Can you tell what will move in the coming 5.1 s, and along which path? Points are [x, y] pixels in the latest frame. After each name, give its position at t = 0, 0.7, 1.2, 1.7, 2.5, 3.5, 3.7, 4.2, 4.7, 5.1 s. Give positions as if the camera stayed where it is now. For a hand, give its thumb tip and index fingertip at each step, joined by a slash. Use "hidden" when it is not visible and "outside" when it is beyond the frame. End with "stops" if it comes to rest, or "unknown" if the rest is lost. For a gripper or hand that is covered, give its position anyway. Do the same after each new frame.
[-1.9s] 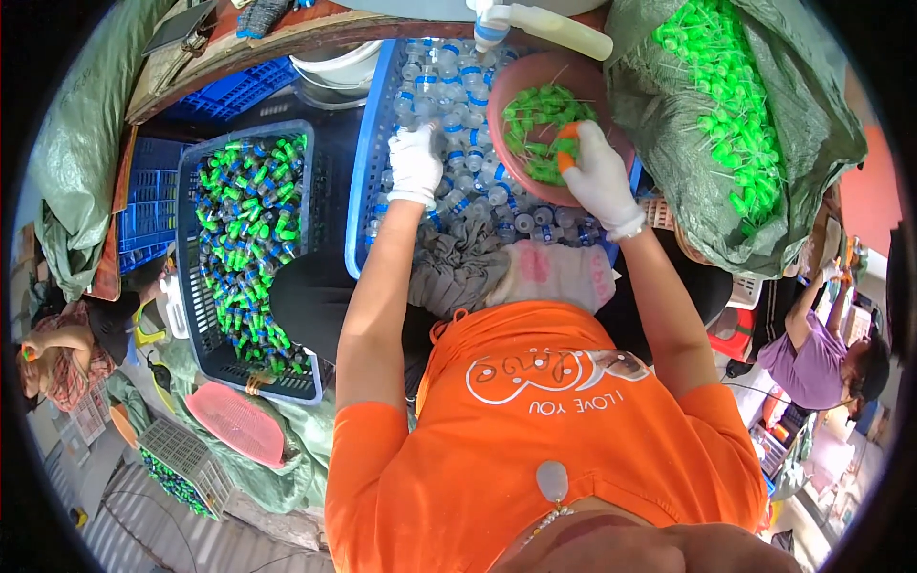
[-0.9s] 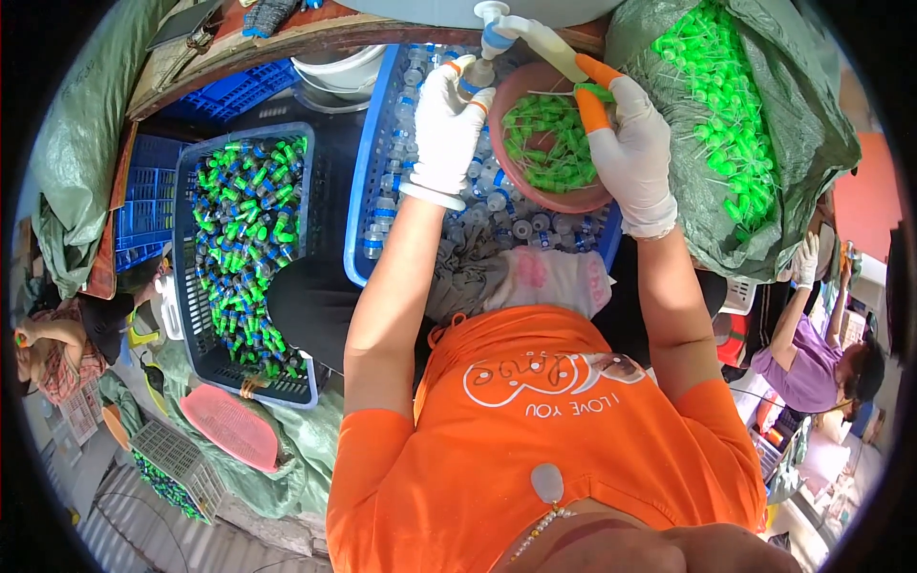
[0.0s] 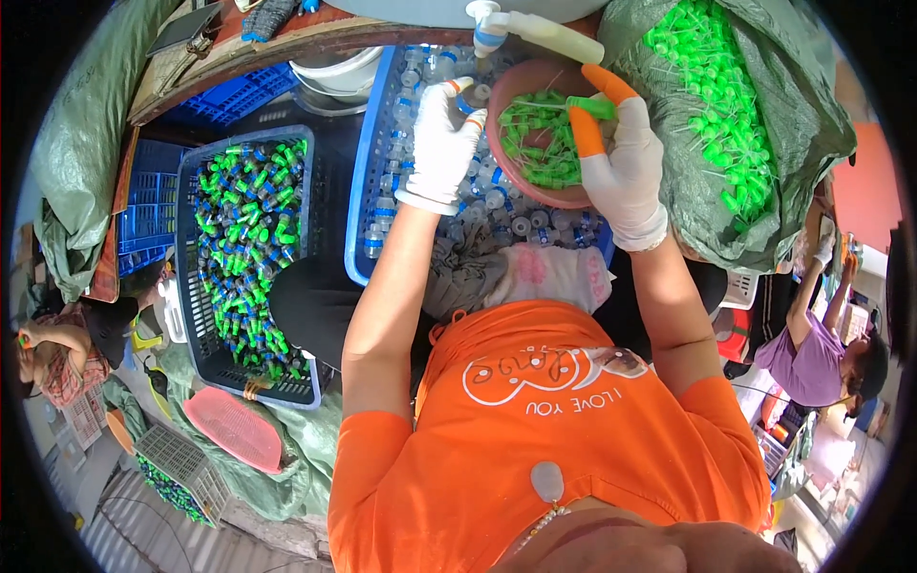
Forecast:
small clear bottle with blue band: [470, 100] [498, 169] [507, 177] [533, 207] [286, 207] hidden hidden hidden hidden hidden
green spray cap with tube: [590, 107] [542, 163] [555, 169] [563, 200] [292, 189] hidden hidden hidden hidden hidden
small clear bottle with blue band: hidden hidden hidden hidden hidden [470, 82] [474, 75] [472, 75] [470, 78] [491, 125]
green spray cap with tube: hidden hidden hidden hidden hidden [607, 92] [600, 86] [591, 88] [592, 89] [560, 115]
left hand: [482, 111]/[468, 82] [507, 191]/[503, 156] [518, 197]/[514, 160] [518, 220]/[528, 187] [352, 211]/[337, 190] [463, 97]/[458, 68] [475, 90]/[469, 61] [482, 91]/[473, 59] [479, 93]/[471, 64] [494, 141]/[489, 105]
right hand: [574, 116]/[588, 73] [537, 173]/[538, 154] [550, 171]/[549, 155] [548, 208]/[546, 207] [545, 149]/[545, 132] [584, 102]/[593, 69] [583, 89]/[595, 40] [578, 97]/[577, 62] [583, 99]/[582, 61] [556, 127]/[557, 101]

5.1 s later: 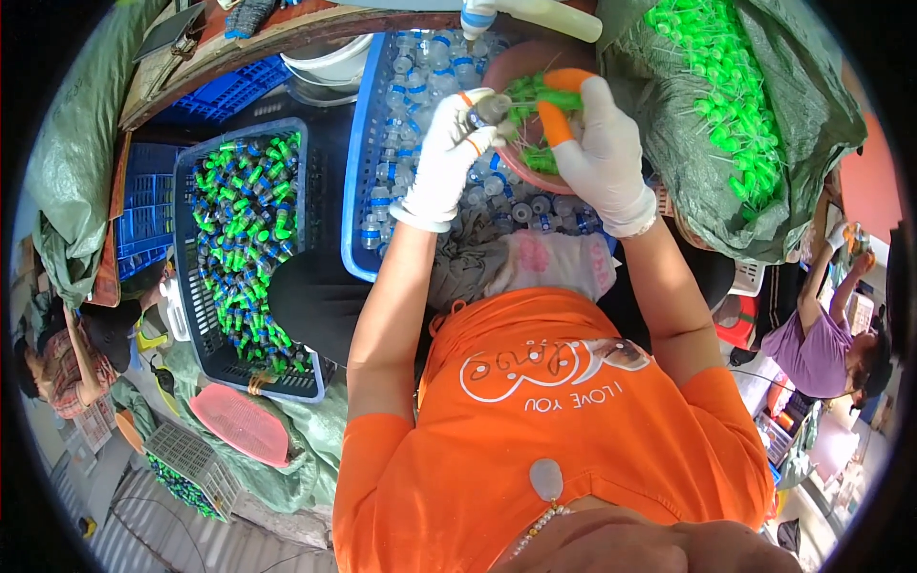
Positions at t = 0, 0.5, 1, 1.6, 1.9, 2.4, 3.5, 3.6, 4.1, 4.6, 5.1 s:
small clear bottle with blue band: [487, 110] [526, 159] [514, 175] [517, 220] [399, 188] hidden hidden hidden hidden hidden hidden
green spray cap with tube: [559, 99] [562, 145] [539, 163] [541, 218] [426, 184] hidden hidden hidden hidden hidden hidden
small clear bottle with blue band: hidden hidden hidden hidden hidden hidden [464, 56] [464, 56] [464, 61] [483, 99] [523, 151]
green spray cap with tube: hidden hidden hidden hidden hidden [533, 153] [591, 75] [589, 73] [591, 74] [567, 95] [557, 138]
left hand: [490, 127]/[484, 90] [527, 164]/[526, 130] [516, 197]/[516, 164] [521, 233]/[524, 202] [420, 210]/[410, 185] [413, 178]/[416, 156] [476, 73]/[462, 40] [477, 74]/[462, 42] [477, 77]/[462, 44] [489, 124]/[483, 85] [521, 163]/[519, 126]
right hand: [555, 111]/[555, 84] [538, 151]/[540, 140] [550, 165]/[546, 154] [534, 231]/[538, 215] [541, 182]/[538, 162] [544, 160]/[540, 144] [589, 79]/[581, 41] [588, 81]/[583, 44] [582, 81]/[579, 48] [561, 102]/[565, 70] [536, 150]/[540, 134]

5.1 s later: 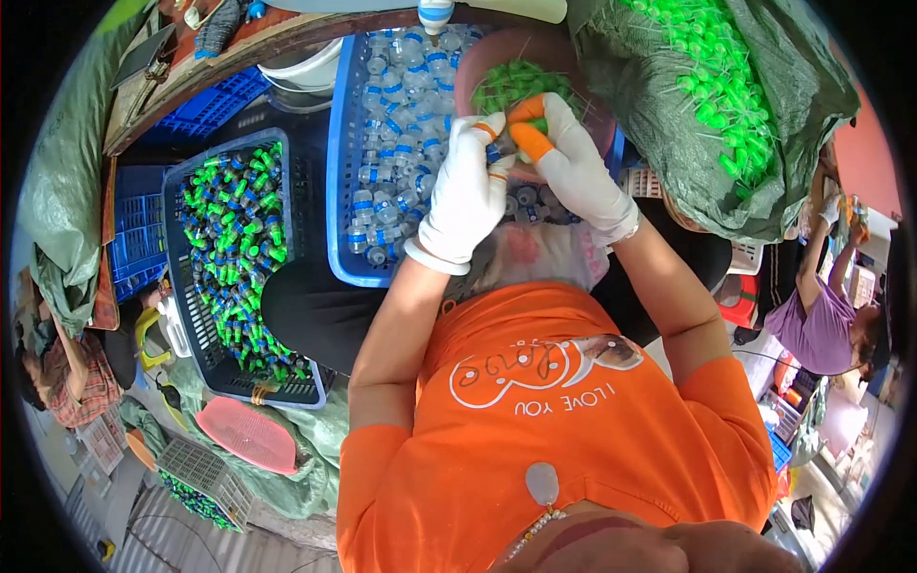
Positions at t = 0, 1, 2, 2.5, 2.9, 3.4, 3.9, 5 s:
small clear bottle with blue band: [500, 143] [247, 252] hidden hidden hidden hidden hidden hidden
green spray cap with tube: [534, 127] [257, 232] hidden hidden hidden hidden hidden hidden
small clear bottle with blue band: hidden hidden [427, 67] [432, 54] [432, 56] [430, 60] [494, 128] [411, 201]
green spray cap with tube: hidden hidden [554, 82] [559, 49] [559, 50] [572, 53] [525, 111] [432, 186]
left hand: [499, 156]/[494, 118] [278, 238]/[258, 227] [446, 81]/[425, 51] [455, 67]/[427, 39] [453, 69]/[426, 40] [445, 72]/[419, 44] [507, 147]/[496, 110] [426, 218]/[408, 191]
right hand: [513, 141]/[517, 124] [528, 148]/[530, 130] [545, 91]/[544, 64] [544, 56]/[537, 16] [545, 55]/[536, 17] [549, 67]/[549, 22] [511, 114]/[513, 96] [481, 191]/[481, 195]

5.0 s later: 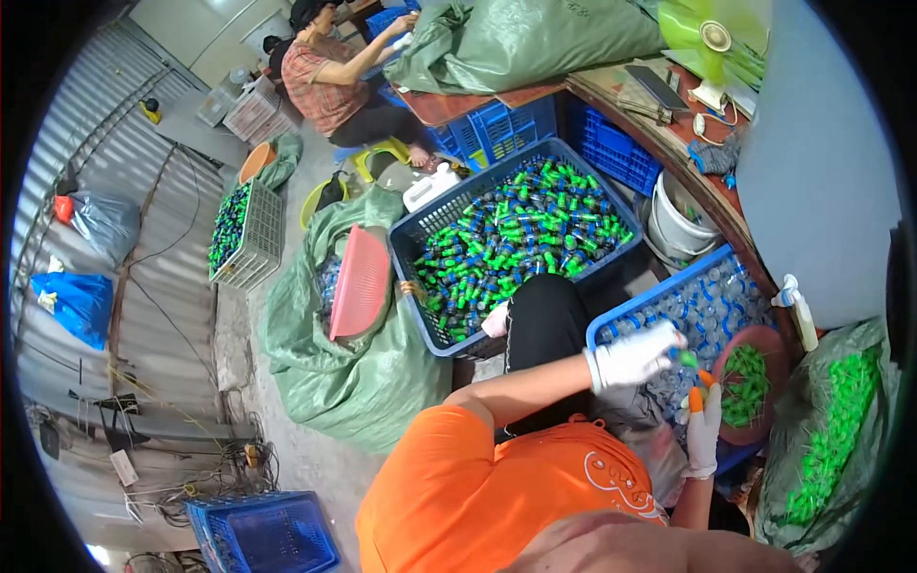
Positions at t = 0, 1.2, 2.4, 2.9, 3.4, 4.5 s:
left hand: [666, 368]/[680, 347] [633, 394]/[639, 386] [610, 366]/[611, 357] [579, 380]/[581, 369] [628, 402]/[631, 390] [613, 377]/[613, 370]
right hand: [697, 390]/[693, 392] [813, 450]/[822, 438] [770, 540]/[769, 519] unknown

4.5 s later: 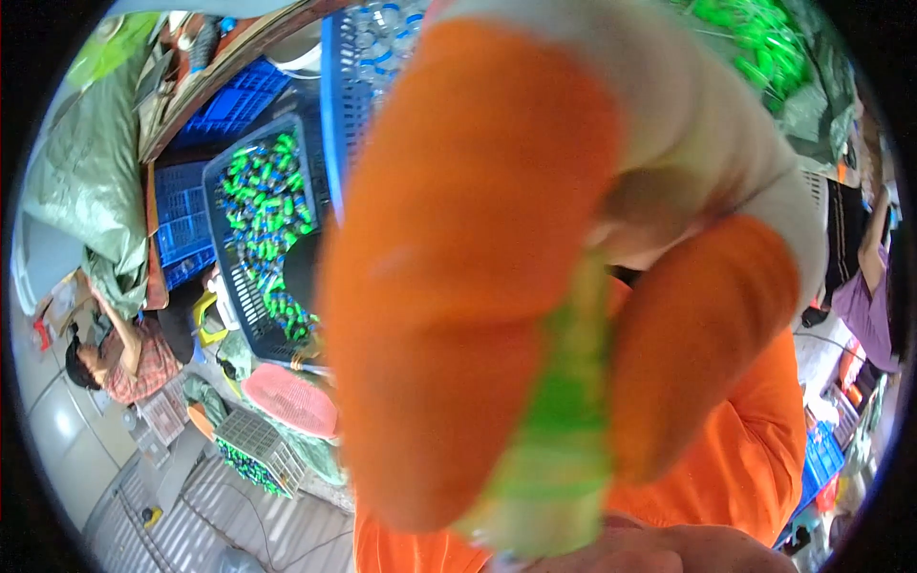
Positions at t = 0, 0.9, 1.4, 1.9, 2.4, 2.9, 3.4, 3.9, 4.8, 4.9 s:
green spray cap with tube: hidden hidden hidden [386, 248] [481, 168] [486, 169] [489, 39] outside outside outside
small clear bottle with blue band: hidden hidden hidden hidden hidden [381, 118] [385, 59] [382, 20] stops
left hand: [409, 226]/[406, 218] [411, 228]/[394, 227] [443, 206]/[440, 194] [446, 206]/[441, 193] [447, 198]/[440, 197] [391, 134]/[391, 126] [403, 76]/[383, 53] [403, 29]/[371, 10] stops

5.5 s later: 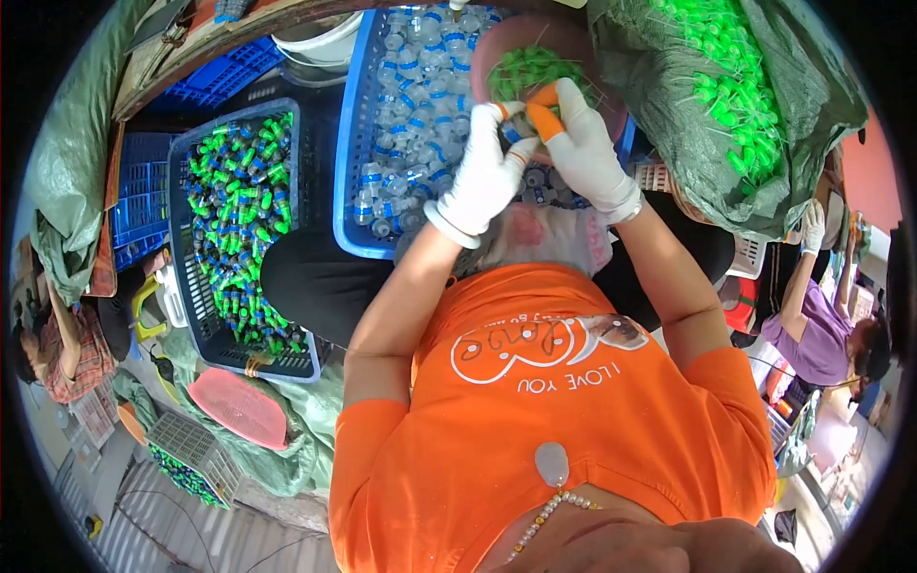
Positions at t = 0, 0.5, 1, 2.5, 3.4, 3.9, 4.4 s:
green spray cap with tube: [550, 113] [540, 140] [523, 181] hidden hidden hidden hidden
small clear bottle with blue band: [517, 127] [510, 154] [494, 191] hidden hidden hidden hidden
small clear bottle with blue band: hidden hidden hidden [436, 109] [453, 30] [455, 30] [458, 58]
green spray cap with tube: hidden hidden hidden [727, 398] [575, 30] [576, 30] [572, 49]
left hand: [523, 142]/[517, 113] [512, 165]/[510, 135] [501, 201]/[495, 173] [450, 120]/[432, 99] [469, 46]/[447, 16] [469, 47]/[447, 18] [466, 70]/[452, 43]
right hand: [533, 115]/[535, 107] [531, 143]/[530, 138] [510, 188]/[510, 169] [782, 387]/[742, 388] [571, 32]/[561, 1] [571, 31]/[561, 1] [570, 46]/[573, 8]

